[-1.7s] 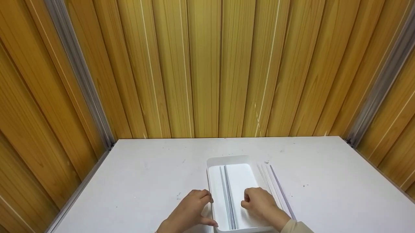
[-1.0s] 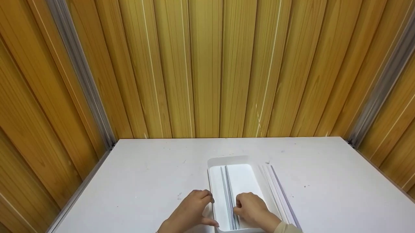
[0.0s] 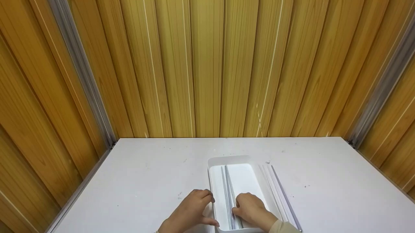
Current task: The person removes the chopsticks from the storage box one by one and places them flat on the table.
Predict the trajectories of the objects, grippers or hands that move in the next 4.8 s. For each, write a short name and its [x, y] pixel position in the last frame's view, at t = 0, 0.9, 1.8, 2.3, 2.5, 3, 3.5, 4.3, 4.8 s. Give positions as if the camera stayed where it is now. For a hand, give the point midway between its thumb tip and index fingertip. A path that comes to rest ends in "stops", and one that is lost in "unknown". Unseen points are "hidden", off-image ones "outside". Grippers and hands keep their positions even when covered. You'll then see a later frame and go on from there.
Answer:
pale green chopstick: [233, 196] [236, 195] [242, 193] [247, 192] [250, 193] [253, 193] [258, 191] [267, 190] [271, 190]
right hand: [240, 214] [242, 211] [249, 209] [255, 208] [257, 208] [262, 207] [266, 204] [276, 201] [280, 202]

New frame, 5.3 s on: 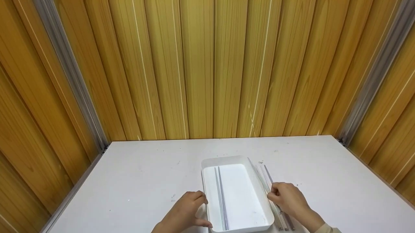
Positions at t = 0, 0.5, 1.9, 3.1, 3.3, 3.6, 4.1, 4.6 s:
pale green chopstick: [267, 189] [272, 190] [283, 193] stops
right hand: [275, 201] [282, 201] [294, 205] [299, 212] [298, 213] [298, 214] [297, 214] [297, 211]

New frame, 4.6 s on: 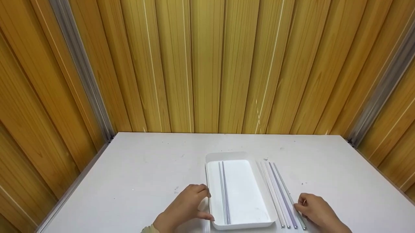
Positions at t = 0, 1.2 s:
right hand: [301, 210] [289, 200]

